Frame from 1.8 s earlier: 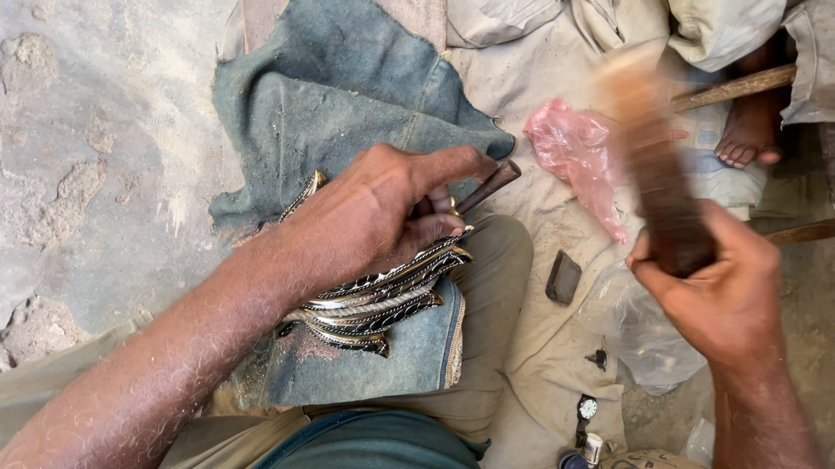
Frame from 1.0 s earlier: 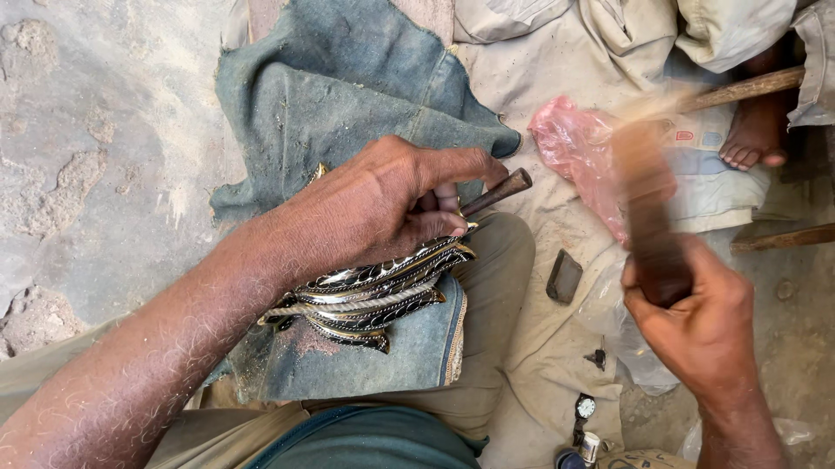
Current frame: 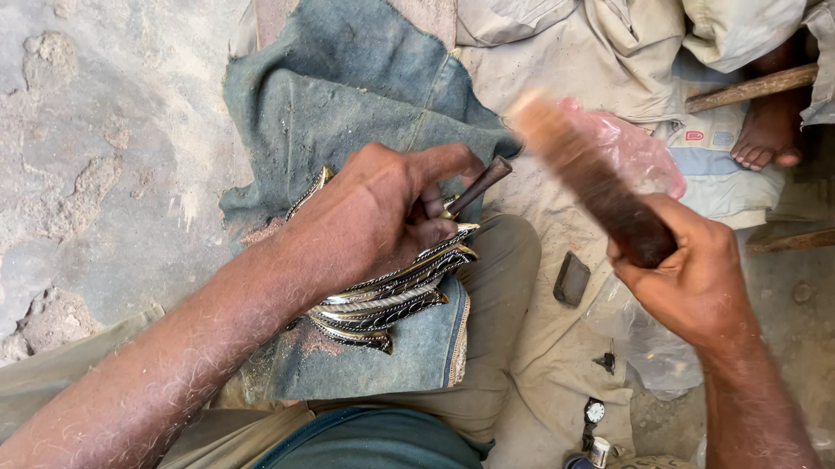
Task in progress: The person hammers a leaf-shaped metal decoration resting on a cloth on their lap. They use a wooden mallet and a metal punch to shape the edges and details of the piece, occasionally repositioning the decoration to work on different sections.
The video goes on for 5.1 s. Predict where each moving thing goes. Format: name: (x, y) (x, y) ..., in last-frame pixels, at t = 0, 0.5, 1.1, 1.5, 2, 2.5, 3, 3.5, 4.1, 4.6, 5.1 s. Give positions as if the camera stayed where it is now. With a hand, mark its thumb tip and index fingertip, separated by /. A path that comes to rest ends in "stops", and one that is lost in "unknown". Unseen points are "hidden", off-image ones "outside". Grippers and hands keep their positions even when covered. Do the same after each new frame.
wooden mallet stick: (594, 180) (593, 194) (720, 169) (610, 199) (718, 183) (727, 137) (767, 224) (527, 294) (550, 307) (701, 342) (684, 353)
metal punch: (478, 188) (477, 186) (482, 193) (480, 196) (473, 185) (476, 184) (485, 186) (241, 196) (329, 233) (356, 278) (360, 290)
left hand: (454, 228)/(481, 177) (451, 228)/(483, 170) (456, 229)/(490, 173) (452, 234)/(487, 179) (453, 226)/(473, 180) (453, 229)/(476, 175) (457, 228)/(487, 171) (279, 248)/(254, 192) (336, 271)/(335, 225) (350, 298)/(367, 256) (350, 310)/(375, 265)
right hand: (616, 261)/(611, 232) (633, 271)/(632, 238) (631, 259)/(650, 218) (630, 280)/(630, 249) (622, 272)/(639, 241) (644, 247)/(661, 203) (690, 251)/(720, 210) (501, 341)/(505, 307) (514, 334)/(525, 312) (547, 405)/(586, 358) (560, 393)/(601, 361)

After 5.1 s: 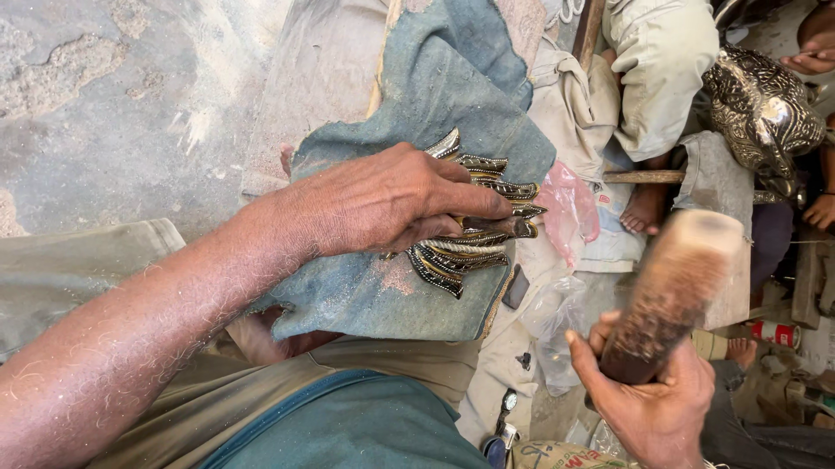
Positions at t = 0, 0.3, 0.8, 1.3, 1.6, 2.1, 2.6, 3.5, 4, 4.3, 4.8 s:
wooden mallet stick: (668, 300) (574, 290) (660, 286) (572, 279) (654, 280) (666, 273) (716, 308) (680, 243) (586, 235) (710, 232) (612, 235)
metal punch: (485, 225) (483, 223) (484, 223) (488, 220) (488, 218) (493, 216) (486, 213) (504, 183) (504, 196) (506, 195) (512, 198)
left hand: (465, 241)/(511, 206) (455, 235)/(508, 205) (455, 235)/(507, 209) (459, 235)/(506, 204) (455, 236)/(496, 203) (460, 236)/(515, 202) (448, 232)/(497, 204) (474, 219)/(516, 169) (473, 226)/(522, 189) stops
right hand: (572, 336)/(608, 310) (577, 343)/(610, 316) (574, 335)/(609, 309) (574, 330)/(608, 301) (578, 329)/(610, 307) (568, 318)/(597, 308) (583, 314)/(613, 305) (573, 303)/(607, 269) (609, 285)/(634, 249) (614, 285)/(639, 256) (605, 284)/(621, 248)

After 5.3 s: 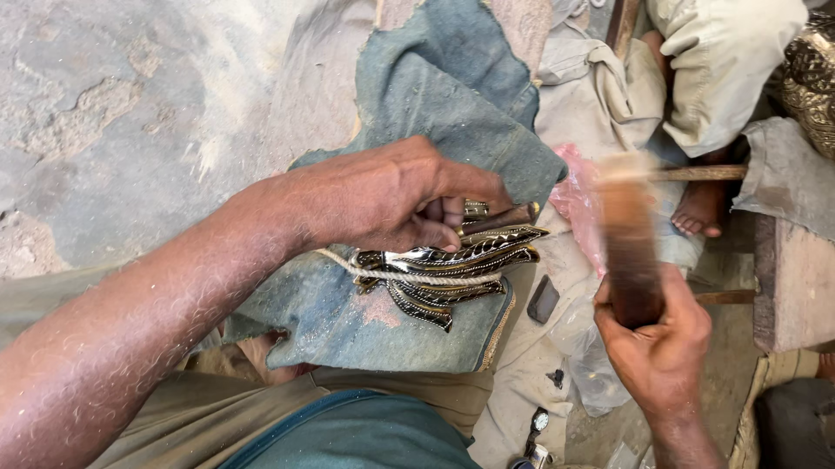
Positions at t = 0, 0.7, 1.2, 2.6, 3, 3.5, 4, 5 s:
wooden mallet stick: (630, 244) (597, 250) (682, 241) (604, 223) (733, 265) (584, 241) (683, 298) (636, 300)
metal punch: (497, 219) (496, 222) (493, 223) (480, 206) (487, 208) (478, 216) (487, 211) (486, 248)
left hand: (460, 250)/(523, 206) (452, 249)/(502, 209) (451, 247)/(501, 217) (448, 236)/(496, 187) (445, 239)/(503, 197) (445, 242)/(501, 204) (452, 246)/(488, 203) (458, 259)/(505, 230)
right hand: (611, 297)/(633, 266) (613, 304)/(638, 273) (607, 298)/(623, 270) (627, 291)/(641, 258) (625, 280)/(655, 260) (608, 299)/(626, 275) (577, 311)/(611, 300) (562, 336)/(594, 320)

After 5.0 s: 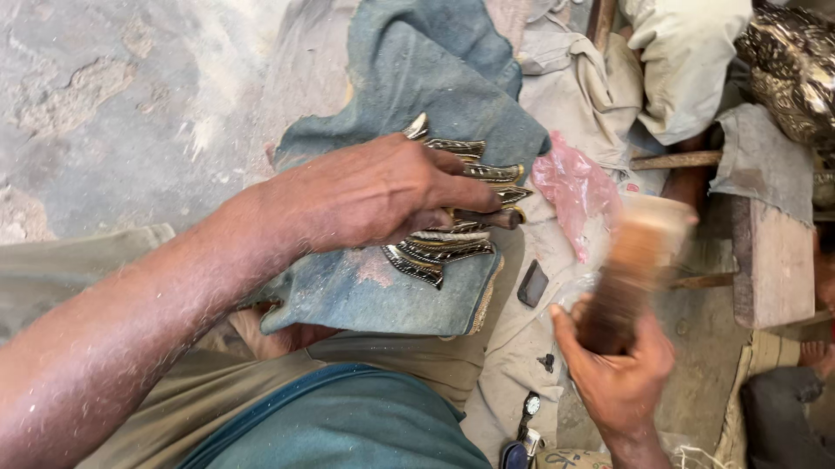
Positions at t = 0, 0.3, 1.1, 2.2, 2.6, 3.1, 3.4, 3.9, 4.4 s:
wooden mallet stick: (630, 276) (596, 273) (573, 270) (603, 252) (593, 259) (686, 234) (711, 274) (591, 267) (600, 263)
metal punch: (485, 218) (495, 218) (490, 215) (484, 207) (484, 211) (467, 201) stops
left hand: (458, 229)/(504, 200) (454, 225)/(510, 201) (461, 235)/(511, 197) (455, 228)/(503, 188) (450, 227)/(494, 192) (443, 216)/(485, 185) (444, 222)/(489, 187) (438, 227)/(493, 189) (441, 228)/(482, 187)
right hand: (559, 314)/(590, 297) (556, 313)/(584, 303) (565, 303)/(588, 299) (582, 292)/(607, 281) (582, 298)/(611, 284) (578, 316)/(617, 275) (587, 313)/(619, 303) (574, 315)/(600, 300) (581, 309)/(612, 298)

